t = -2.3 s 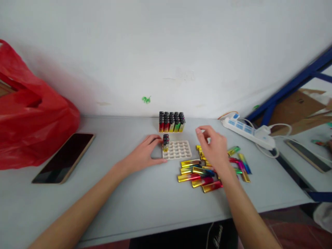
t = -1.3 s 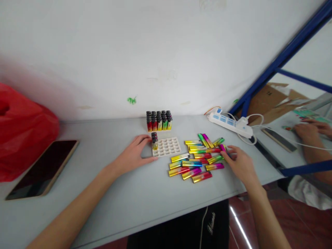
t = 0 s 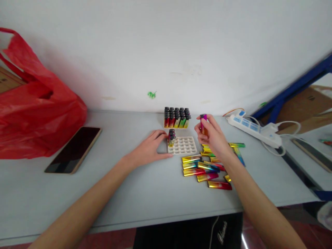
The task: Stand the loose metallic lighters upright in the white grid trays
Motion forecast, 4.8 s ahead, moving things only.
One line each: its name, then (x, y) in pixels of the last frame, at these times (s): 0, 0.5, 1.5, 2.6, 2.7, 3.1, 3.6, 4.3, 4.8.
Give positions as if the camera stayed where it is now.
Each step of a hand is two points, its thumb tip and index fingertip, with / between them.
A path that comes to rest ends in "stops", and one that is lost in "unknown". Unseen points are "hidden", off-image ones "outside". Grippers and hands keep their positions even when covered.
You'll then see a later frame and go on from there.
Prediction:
magenta and gold lighter: (204, 124) (191, 136) (186, 135) (174, 143) (173, 141) (176, 144) (173, 141) stops
magenta and gold lighter: (228, 178) (228, 178) (228, 178) (228, 178) (228, 178) (228, 178) (228, 178) (228, 178) (238, 165)
right hand: (199, 118)/(197, 120) (182, 134)/(191, 144) (180, 134)/(182, 139) (171, 146)/(176, 146) (171, 144)/(176, 145) (173, 147)/(177, 148) (176, 129)/(183, 139) (251, 169)/(248, 164) (245, 171)/(244, 167)

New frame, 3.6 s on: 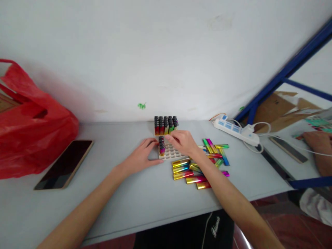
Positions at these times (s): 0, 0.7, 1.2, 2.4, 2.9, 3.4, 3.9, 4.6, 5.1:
magenta and gold lighter: (225, 174) (225, 174) (222, 166) (186, 138) (185, 139) (180, 139) (168, 149) (158, 155) (158, 155)
right hand: (164, 136)/(173, 145) (232, 167)/(230, 163) (229, 169)/(229, 166) (179, 137)/(185, 144) (178, 137)/(184, 145) (175, 139)/(177, 144) (169, 150)/(168, 150) (187, 135)/(188, 137) (201, 141)/(200, 136)

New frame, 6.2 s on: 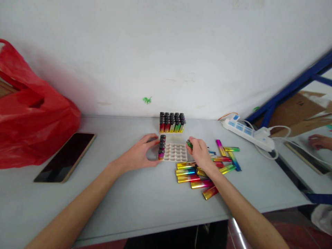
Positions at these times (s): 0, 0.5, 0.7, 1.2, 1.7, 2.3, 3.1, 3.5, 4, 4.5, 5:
green and gold lighter: (190, 145) (192, 144) (190, 143) (178, 143) (172, 142) stops
green and gold lighter: (232, 149) (232, 149) (232, 149) (232, 149) (232, 149) (232, 149) (230, 146) (208, 126) (186, 139) (189, 141) (189, 143)
left hand: (160, 160)/(162, 145) (164, 163)/(164, 145) stops
right hand: (188, 135)/(191, 151) (190, 135)/(192, 150) (189, 133)/(188, 149) (176, 143)/(176, 140) (169, 142)/(171, 140) (204, 135)/(202, 132) (227, 145)/(225, 143) (205, 128)/(207, 121) (182, 131)/(181, 138) (181, 137)/(189, 149) (180, 138)/(187, 149)

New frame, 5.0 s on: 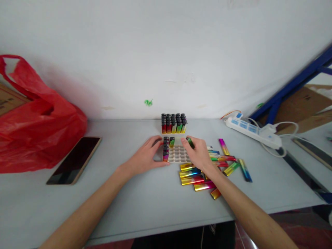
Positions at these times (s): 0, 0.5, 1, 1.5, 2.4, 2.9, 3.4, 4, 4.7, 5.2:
green and gold lighter: (190, 142) (185, 139) (175, 145) (171, 145) stops
silver and gold lighter: hidden hidden hidden hidden (200, 134) (195, 131) (191, 138) (189, 140) (180, 143) (173, 148)
right hand: (182, 138)/(189, 149) (180, 138)/(181, 142) (175, 143)/(176, 147) (182, 137)/(182, 144) (202, 136)/(200, 136) (193, 120)/(191, 129) (182, 134)/(193, 146) (180, 138)/(191, 147) (178, 142)/(180, 147) (172, 149)/(175, 152)

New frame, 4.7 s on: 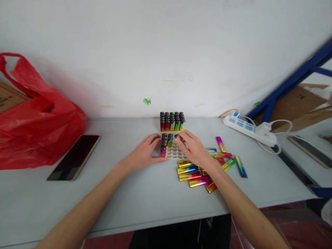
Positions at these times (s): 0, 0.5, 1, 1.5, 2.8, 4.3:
silver and gold lighter: (177, 140) (171, 146) stops
magenta and gold lighter: (221, 145) (221, 145) (221, 145) (215, 135) (184, 143) (168, 150)
right hand: (175, 139)/(178, 145) (170, 146)/(173, 149) (188, 131)/(190, 138) (212, 138)/(213, 137) (180, 130)/(186, 150) (167, 152)/(175, 154)

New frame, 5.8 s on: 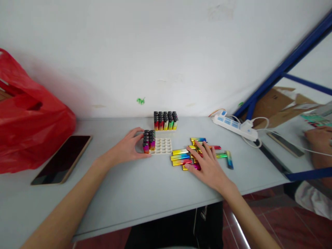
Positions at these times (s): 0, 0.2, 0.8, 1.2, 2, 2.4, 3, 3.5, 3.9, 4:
blue and gold lighter: (229, 160) (229, 160) (229, 160) (229, 160) (212, 137) (179, 123) (180, 138) (180, 139) (175, 138) (174, 139)
white grid tray: (158, 146) (156, 147) (163, 150) (164, 151) (165, 147) (168, 148) stops
magenta and gold lighter: (192, 167) (192, 165) (192, 159) (192, 155) stops
blue and gold lighter: (182, 162) (181, 154) (184, 147) (185, 149) (185, 149) hidden hidden hidden hidden hidden
silver and gold lighter: (181, 151) (181, 144) (182, 142) (184, 141) (184, 141) hidden hidden hidden hidden hidden
green and gold lighter: (221, 156) (219, 150) (216, 146) stops
left hand: (150, 156)/(148, 140) (147, 157)/(147, 140) (154, 158)/(152, 142) (154, 160)/(154, 144) (157, 158)/(153, 142) (162, 162)/(158, 146) (162, 162)/(158, 146) (161, 162)/(158, 145) (159, 159)/(155, 142) (160, 159)/(156, 142)
right hand: (187, 164)/(187, 148) (187, 156)/(187, 142) (186, 147)/(185, 137) (220, 146)/(223, 141) (210, 134)/(208, 134) (177, 120)/(177, 129) (178, 129)/(182, 144) (178, 130)/(181, 146) (172, 132)/(171, 139) (170, 136)/(171, 140)

